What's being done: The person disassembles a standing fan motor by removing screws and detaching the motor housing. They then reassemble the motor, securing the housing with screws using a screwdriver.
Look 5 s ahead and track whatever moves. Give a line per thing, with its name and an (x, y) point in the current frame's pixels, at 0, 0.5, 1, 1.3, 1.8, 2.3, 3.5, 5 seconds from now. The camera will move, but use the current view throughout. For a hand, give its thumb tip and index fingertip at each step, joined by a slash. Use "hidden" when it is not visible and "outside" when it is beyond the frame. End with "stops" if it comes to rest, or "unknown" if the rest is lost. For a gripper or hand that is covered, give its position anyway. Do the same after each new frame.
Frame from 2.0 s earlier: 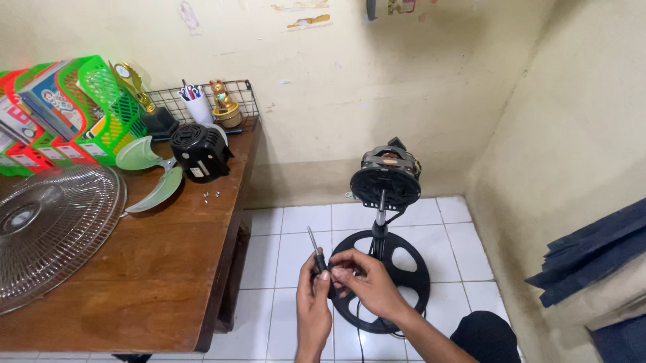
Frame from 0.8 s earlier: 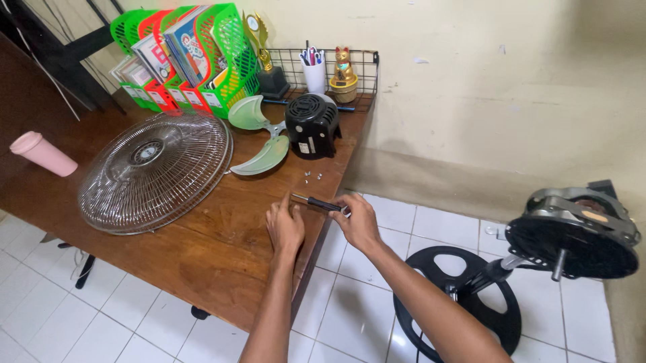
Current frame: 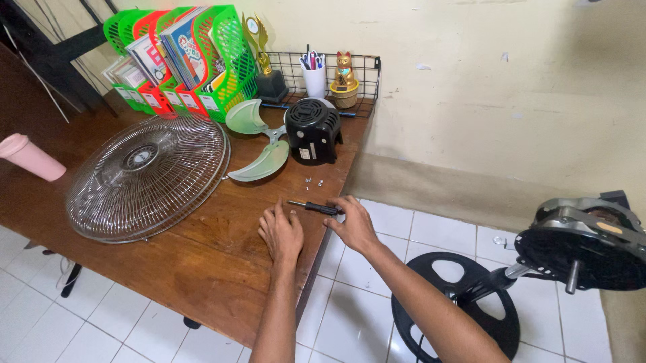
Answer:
round black perforated motor cover plate: (582, 258) (582, 258) (582, 258) (575, 262) (573, 256) (584, 266) (485, 325) (489, 346)
left hand: (294, 213)/(278, 198) (352, 243)/(338, 227) (547, 281)/(526, 239) (588, 241)/(579, 203) (596, 251)/(591, 228) (572, 254)/(558, 214) (462, 334)/(452, 306) outside/(460, 345)
right hand: (326, 223)/(331, 202) (408, 296)/(410, 271) (613, 334)/(622, 315) (627, 275)/outside (623, 267)/(628, 240) (644, 280)/outside outside/(564, 327) outside

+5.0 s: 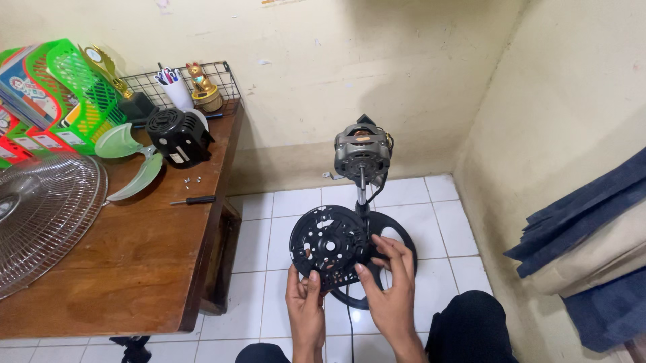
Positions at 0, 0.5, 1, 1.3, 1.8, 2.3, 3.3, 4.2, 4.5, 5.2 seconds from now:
round black perforated motor cover plate: (329, 246) (334, 242) (332, 247) (334, 248) (356, 239) (360, 245) (348, 238) (375, 242) (379, 247) (367, 250)
left hand: (314, 271)/(309, 253) (330, 275)/(326, 260) (338, 286)/(328, 266) (340, 291)/(328, 266) (363, 301)/(343, 261) (344, 282)/(340, 262) (344, 281)/(334, 261) (368, 290)/(350, 263) (359, 279)/(335, 243) (345, 277)/(328, 249)
right hand: (360, 266)/(374, 236) (339, 278)/(354, 245) (334, 289)/(344, 250) (333, 297)/(347, 252) (363, 269)/(357, 255) (372, 269)/(366, 258) (363, 290)/(375, 261) (409, 268)/(387, 258) (419, 262)/(395, 252) (407, 258)/(384, 254)

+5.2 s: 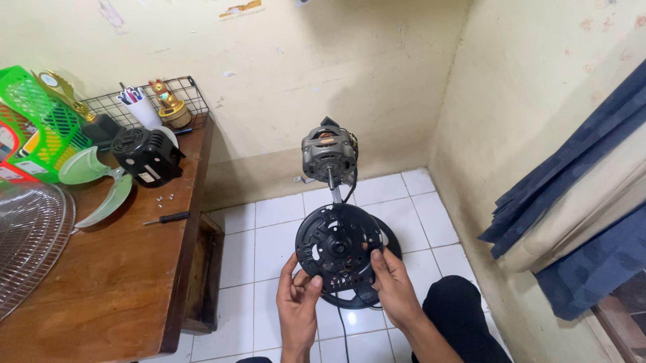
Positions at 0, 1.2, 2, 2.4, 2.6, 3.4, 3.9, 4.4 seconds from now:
round black perforated motor cover plate: (338, 248) (247, 240) (168, 198) (114, 221) (94, 233) (70, 235) (66, 230) (68, 227)
left hand: (319, 277)/(302, 252) (229, 266)/(219, 249) (162, 225)/(144, 206) (111, 247)/(95, 238) (87, 254)/(75, 246) (75, 244)/(45, 245) (91, 248)/(64, 241) (89, 250)/(65, 240)
right hand: (376, 251)/(355, 250) (285, 253)/(282, 243) (204, 209)/(205, 199) (149, 235)/(152, 206) (126, 245)/(133, 217) (101, 245)/(109, 221) (95, 253)/(92, 237) (97, 253)/(97, 236)

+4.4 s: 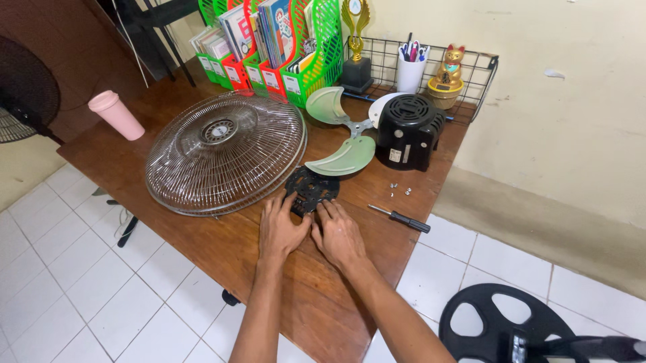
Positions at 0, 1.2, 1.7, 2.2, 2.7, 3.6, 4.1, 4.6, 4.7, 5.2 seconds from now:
round black perforated motor cover plate: (312, 189) (316, 212) stops
left hand: (308, 215)/(293, 192) outside/(576, 352) outside outside outside outside outside outside outside outside
right hand: (315, 225)/(321, 205) outside outside outside outside outside outside outside outside outside

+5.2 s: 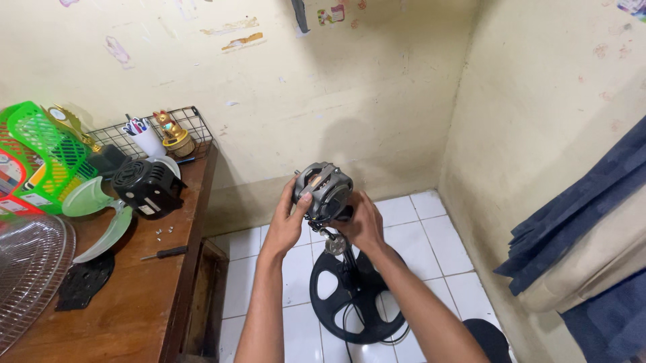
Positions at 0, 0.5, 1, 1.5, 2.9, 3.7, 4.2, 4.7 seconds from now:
left hand: (308, 194)/(302, 176) (297, 196)/(293, 178) (297, 192)/(296, 176) (294, 191)/(302, 174) (303, 189)/(311, 177) (306, 189)/(310, 175) (274, 250)/(265, 223) (191, 293)/(188, 277)
right hand: (326, 224)/(342, 199) (327, 235)/(344, 225) (336, 234)/(341, 220) (332, 235)/(338, 224) (324, 208)/(324, 197) (334, 199)/(334, 189) (334, 224)/(331, 208) (247, 280)/(242, 265)

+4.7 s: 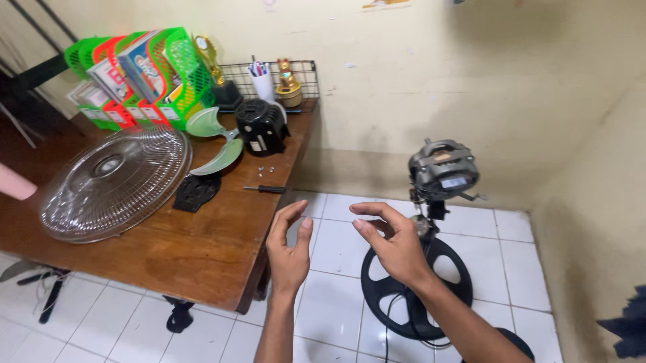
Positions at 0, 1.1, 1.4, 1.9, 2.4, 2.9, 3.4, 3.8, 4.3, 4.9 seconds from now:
black-handled screwdriver: (265, 189) (259, 178) (260, 181) (280, 195) (357, 244) (395, 270) (456, 288) (470, 277) (467, 214) (463, 200)
metal fan motor: (444, 171) (444, 171) (444, 171) (444, 171) (444, 171) (444, 171) (444, 171) (444, 161) (436, 158) (432, 157)
left hand: (307, 219)/(304, 205) (258, 191)/(252, 190) (260, 191)/(251, 191) (257, 191)/(249, 191) (334, 235)/(332, 228) (396, 284)/(394, 270) (446, 257)/(443, 240) (467, 169)/(464, 134) (445, 152)/(456, 135) (438, 146)/(450, 132)
right hand: (357, 225)/(354, 210) (264, 189)/(261, 176) (265, 192)/(267, 182) (287, 199)/(288, 190) (365, 260)/(366, 246) (402, 295)/(402, 276) (460, 305)/(458, 276) (471, 291)/(469, 266) (468, 221)/(466, 199) (461, 202)/(459, 183)

